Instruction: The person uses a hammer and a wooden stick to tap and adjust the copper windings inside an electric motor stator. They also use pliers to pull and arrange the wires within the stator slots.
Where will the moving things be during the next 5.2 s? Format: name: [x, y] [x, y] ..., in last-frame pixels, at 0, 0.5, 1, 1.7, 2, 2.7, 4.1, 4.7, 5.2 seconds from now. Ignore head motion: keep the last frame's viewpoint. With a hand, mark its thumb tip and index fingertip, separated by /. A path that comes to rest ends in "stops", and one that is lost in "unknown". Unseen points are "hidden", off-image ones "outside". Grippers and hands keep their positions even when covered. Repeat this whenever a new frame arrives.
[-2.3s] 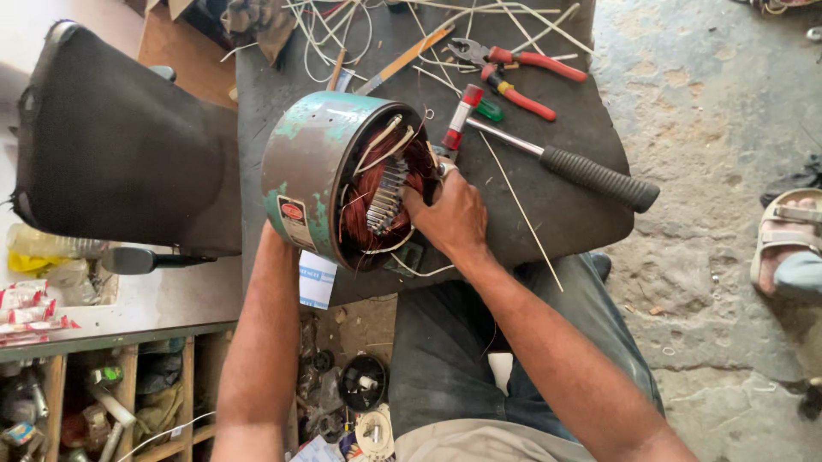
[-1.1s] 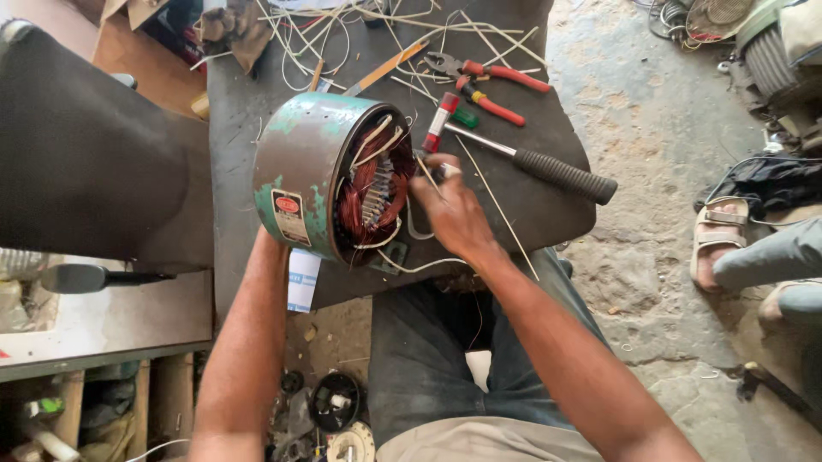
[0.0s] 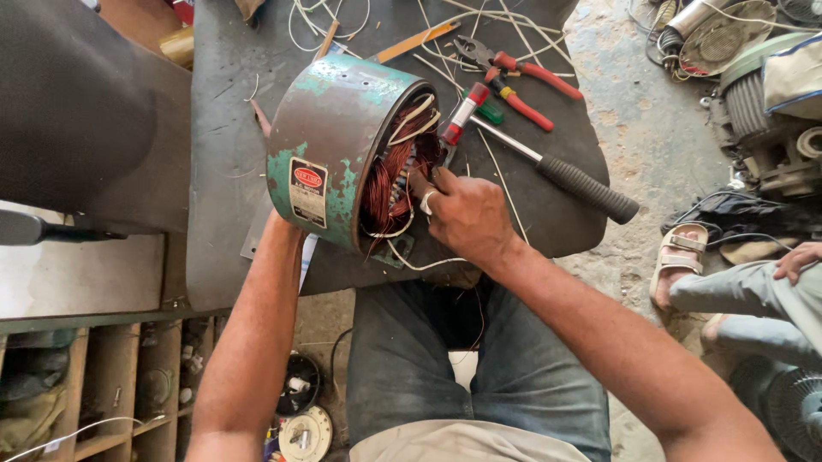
red-tipped mallet with black grip: [539, 159] [539, 159] [539, 159] [539, 159] [539, 159] [541, 156] [476, 287] [480, 290] [490, 289]
left hand: [308, 150]/[326, 144] [323, 153]/[338, 144] [325, 179]/[334, 167] [451, 253]/[461, 233] [463, 253]/[463, 231] [447, 205]/[456, 179] [441, 201]/[452, 179] [442, 199]/[452, 180] [442, 189]/[449, 170]
right hand: [433, 216]/[408, 173] [431, 213]/[414, 181] [438, 213]/[414, 186] [456, 153]/[459, 150] [463, 137]/[452, 150] [511, 138]/[521, 134] [487, 252]/[461, 272] [501, 258]/[469, 279] [513, 250]/[481, 258]

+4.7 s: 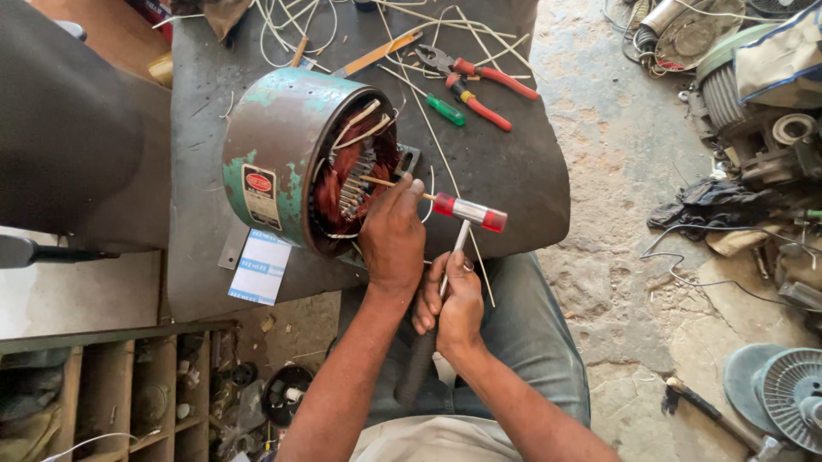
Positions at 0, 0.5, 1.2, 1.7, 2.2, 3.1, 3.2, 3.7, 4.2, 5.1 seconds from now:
red-tipped mallet with black grip: [444, 285] [455, 284] [448, 288] [445, 285] [433, 288] [429, 285] [432, 288] [430, 289] [420, 284] [404, 281]
right hand: [468, 255]/[439, 277] [481, 246]/[451, 255] [472, 254]/[443, 250] [470, 249]/[440, 248] [462, 254]/[434, 256] [456, 251]/[431, 268] [461, 257]/[435, 270] [454, 258]/[429, 274] [431, 253]/[411, 276] [419, 249]/[398, 269]

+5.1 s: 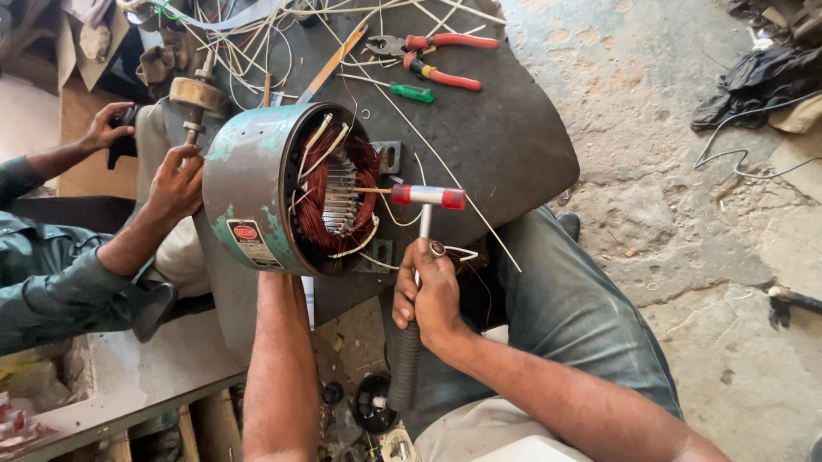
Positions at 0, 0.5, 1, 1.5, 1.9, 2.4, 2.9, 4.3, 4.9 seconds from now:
teal motor stator with copper windings: hidden [290, 188] [294, 190] [328, 179] [328, 176] [346, 158] [351, 152] [289, 189] [290, 196]
red-tipped mallet with black grip: [417, 276] [413, 276] [420, 273] [450, 152] [449, 162] stops
thin wooden stick: [370, 190] [370, 190] [370, 190] [370, 190] hidden hidden hidden [433, 191] hidden
right hand: [426, 239]/[413, 265] [424, 237]/[410, 265] [424, 234]/[410, 261] [404, 149]/[408, 141] [370, 161]/[395, 154] [401, 131]/[421, 126] [394, 110]/[413, 102] [456, 195]/[446, 186] [356, 181]/[364, 117]

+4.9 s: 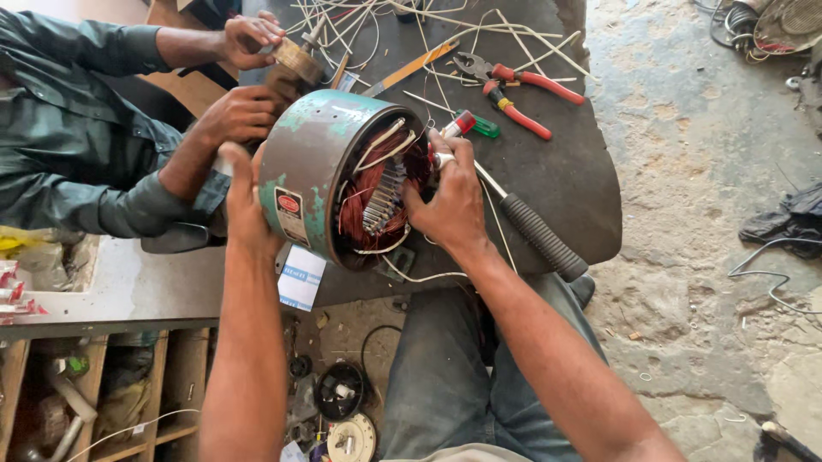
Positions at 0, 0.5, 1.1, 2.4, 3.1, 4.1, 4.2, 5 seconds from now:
teal motor stator with copper windings: [343, 180] [348, 179] [348, 182] [359, 175] [340, 172] stops
left hand: [239, 150]/[285, 138] [309, 152]/[336, 151] [322, 158]/[343, 155] [317, 169]/[319, 156] [441, 266]/[428, 257] [450, 218]/[417, 180] [452, 221]/[417, 180] [453, 218]/[415, 169]
right hand: [408, 185]/[436, 129] [412, 181]/[436, 147] [413, 184]/[433, 156] [426, 180]/[428, 182] [428, 176]/[434, 170] [420, 161]/[432, 161] [427, 165]/[431, 164] [502, 156]/[492, 130]

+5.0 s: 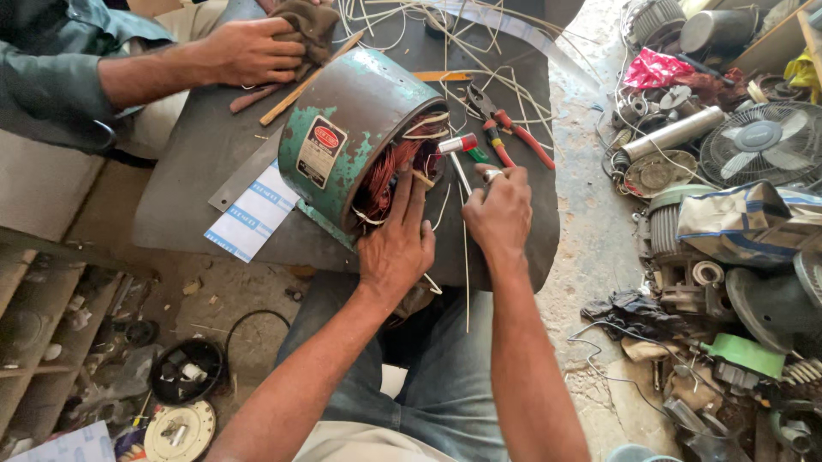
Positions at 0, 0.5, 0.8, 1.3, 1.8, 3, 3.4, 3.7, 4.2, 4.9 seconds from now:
red-tipped mallet with black grip: [480, 212] [444, 278] [436, 273] [442, 283] [417, 279] [408, 271] [410, 271] [421, 265] [417, 269] [417, 261]
left hand: [426, 226]/[416, 171] [423, 231]/[415, 172] [406, 233]/[413, 169] [416, 247]/[422, 197] unknown
right hand: [480, 191]/[479, 167] [452, 261]/[465, 234] [441, 256]/[469, 226] [464, 265]/[485, 238] [427, 259]/[462, 236] [417, 249]/[448, 223] [427, 250]/[459, 225] [431, 254]/[476, 238] [434, 254]/[474, 240] [435, 243]/[470, 226]

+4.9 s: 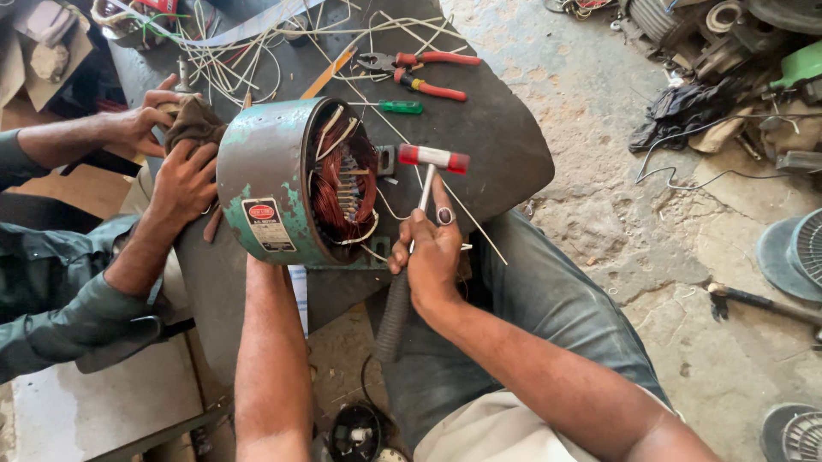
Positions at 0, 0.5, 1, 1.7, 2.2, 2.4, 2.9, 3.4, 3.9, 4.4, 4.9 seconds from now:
red-tipped mallet with black grip: [414, 239] [473, 219] [580, 228] [652, 258] [625, 230] [619, 228] [572, 235] [559, 240] [573, 236] [554, 232] [556, 235]
red-handled pliers: [411, 69] [411, 69] [411, 69] [405, 83] [437, 81] [532, 144] [452, 174] [440, 171] [434, 169] [443, 187] [441, 175]
right hand: [418, 211]/[438, 172] [466, 206]/[474, 191] [583, 202]/[603, 167] [650, 235]/[679, 207] [624, 207]/[646, 169] [617, 203]/[646, 164] [569, 206]/[585, 163] [560, 210]/[573, 169] [577, 220]/[598, 173] [559, 210]/[573, 165] [555, 216]/[571, 167]

